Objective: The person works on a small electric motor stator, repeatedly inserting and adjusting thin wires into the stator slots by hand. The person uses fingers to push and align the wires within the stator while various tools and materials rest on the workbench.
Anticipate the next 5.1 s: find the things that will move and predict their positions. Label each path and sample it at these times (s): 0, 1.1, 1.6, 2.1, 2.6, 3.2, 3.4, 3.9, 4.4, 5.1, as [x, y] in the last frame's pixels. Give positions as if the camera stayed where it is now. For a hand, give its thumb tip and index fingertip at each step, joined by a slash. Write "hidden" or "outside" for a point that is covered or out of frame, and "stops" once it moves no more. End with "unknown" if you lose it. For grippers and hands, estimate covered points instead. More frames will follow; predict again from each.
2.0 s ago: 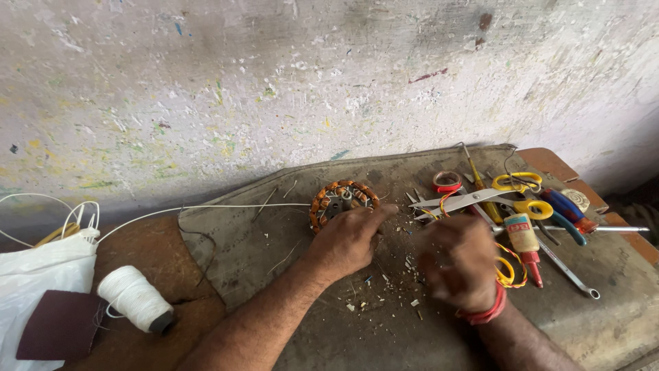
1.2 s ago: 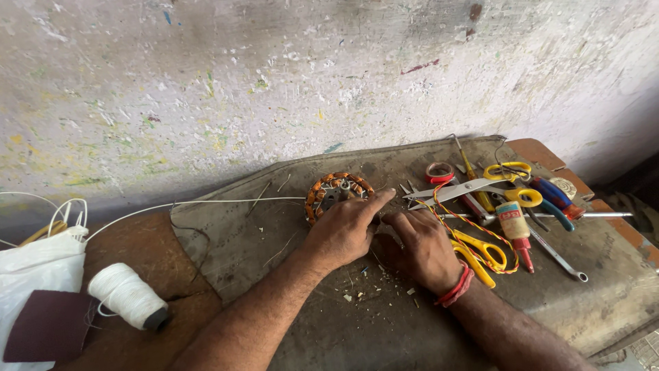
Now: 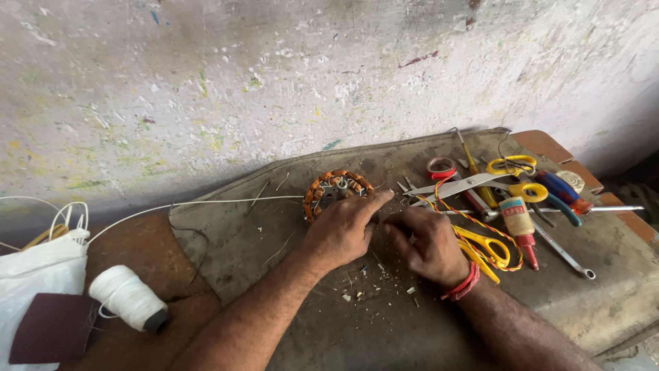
right hand: [390, 235]/[388, 227] [389, 231]/[391, 226] [395, 223]/[395, 216] [392, 234]/[392, 228] [387, 242]/[387, 237] [395, 228]/[395, 222] [396, 224]/[397, 218] [389, 237]/[388, 232] [384, 242]/[386, 237] [394, 230]/[393, 225]

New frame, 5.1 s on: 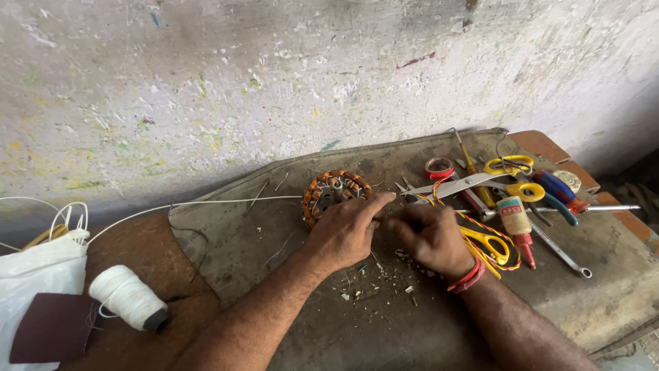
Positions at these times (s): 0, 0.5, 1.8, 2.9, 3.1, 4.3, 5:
left hand: [376, 224]/[388, 193] [374, 221]/[389, 192] [365, 225]/[381, 194] [363, 224]/[381, 182] [364, 226]/[381, 183] [359, 225]/[380, 185] [364, 222]/[387, 190]
right hand: [392, 228]/[392, 224] [385, 241]/[386, 237] [403, 221]/[412, 229] [388, 224]/[387, 221] [388, 223]/[389, 219] [383, 228]/[384, 216] [404, 203]/[410, 192]

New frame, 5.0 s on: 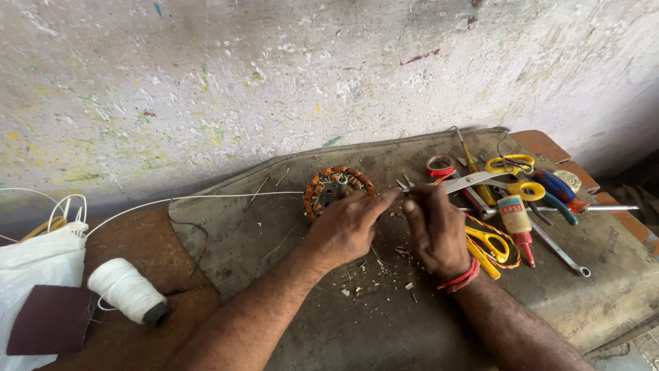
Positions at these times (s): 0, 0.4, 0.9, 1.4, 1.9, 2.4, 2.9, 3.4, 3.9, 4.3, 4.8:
left hand: [368, 220]/[393, 189] [452, 299]/[479, 291] [368, 195]/[364, 165] [357, 186]/[354, 170] [368, 192]/[361, 174] [363, 237]/[365, 224] [360, 230]/[361, 225] [374, 246]/[370, 242] [367, 230]/[374, 217] [363, 224]/[363, 223] [362, 224]/[362, 221]
right hand: [410, 202]/[416, 190] [439, 187]/[438, 178] [467, 182]/[456, 176] [456, 226]/[452, 212] [378, 246]/[388, 237] [381, 250]/[386, 239] [388, 244]/[389, 235] [394, 236]/[399, 232] [396, 231]/[398, 223] [407, 220]/[407, 212] [403, 222]/[400, 215]

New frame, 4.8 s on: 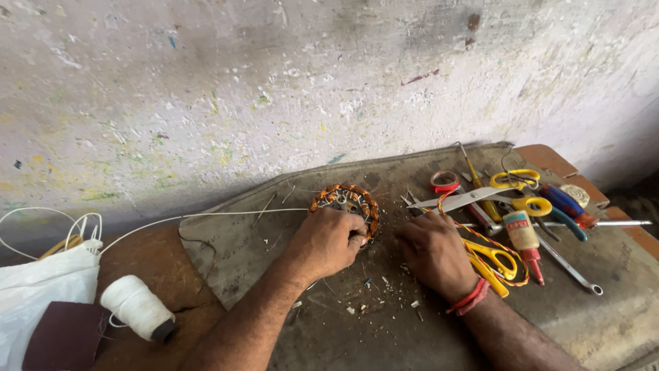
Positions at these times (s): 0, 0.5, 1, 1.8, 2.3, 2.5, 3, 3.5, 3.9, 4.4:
left hand: [361, 240]/[362, 237] [355, 240]/[356, 238] [358, 228]/[357, 229] [373, 220]/[375, 213] [361, 243]/[365, 224] [369, 238]/[370, 211] [370, 236]/[376, 190] [374, 235]/[374, 191] [371, 231]/[373, 187] [365, 232]/[366, 179]
right hand: [402, 238]/[400, 231] [380, 219]/[377, 208] [369, 227]/[368, 220] [378, 244]/[374, 237] [376, 232]/[375, 228] [377, 228]/[376, 225] [378, 227]/[376, 227] [386, 222]/[386, 220] [411, 197]/[409, 196] [379, 238]/[366, 221]

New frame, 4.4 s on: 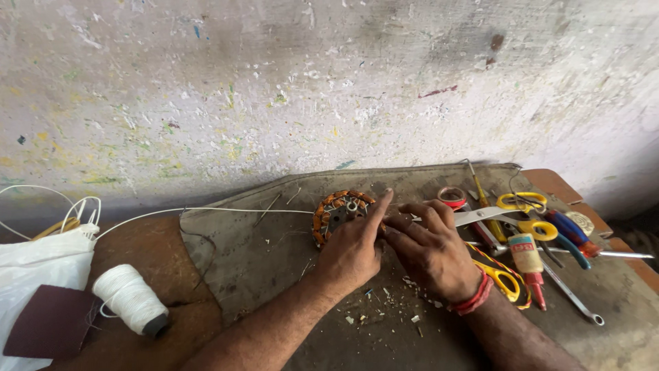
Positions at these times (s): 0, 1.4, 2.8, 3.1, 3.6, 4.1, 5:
left hand: [377, 243]/[385, 190] [383, 247]/[388, 193] [387, 246]/[394, 198] [387, 245]/[392, 197] [385, 244]/[394, 199] [386, 245]/[395, 198] [391, 247]/[396, 199]
right hand: [394, 251]/[384, 233] [403, 245]/[408, 243] [403, 238]/[407, 234] [402, 247]/[406, 242] [399, 254]/[399, 249] [398, 255]/[399, 246] [404, 241]/[410, 237]

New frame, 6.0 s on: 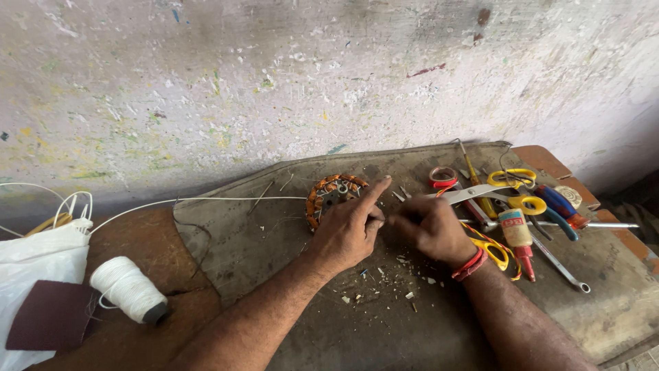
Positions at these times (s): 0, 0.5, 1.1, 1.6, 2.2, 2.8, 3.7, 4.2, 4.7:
left hand: [380, 223]/[386, 178] [378, 223]/[384, 177] [379, 223]/[385, 175] [380, 225]/[382, 174] [367, 218]/[381, 174] [366, 218]/[381, 177] [367, 218]/[385, 176] [366, 218]/[390, 178] [391, 225]/[416, 205]
right hand: [393, 228]/[395, 223] [394, 225]/[396, 224] [395, 235]/[394, 234] [404, 227]/[402, 208] [396, 218]/[394, 215] [391, 214]/[396, 203] [387, 220]/[390, 214] [387, 217]/[392, 208] [422, 188]/[424, 175]

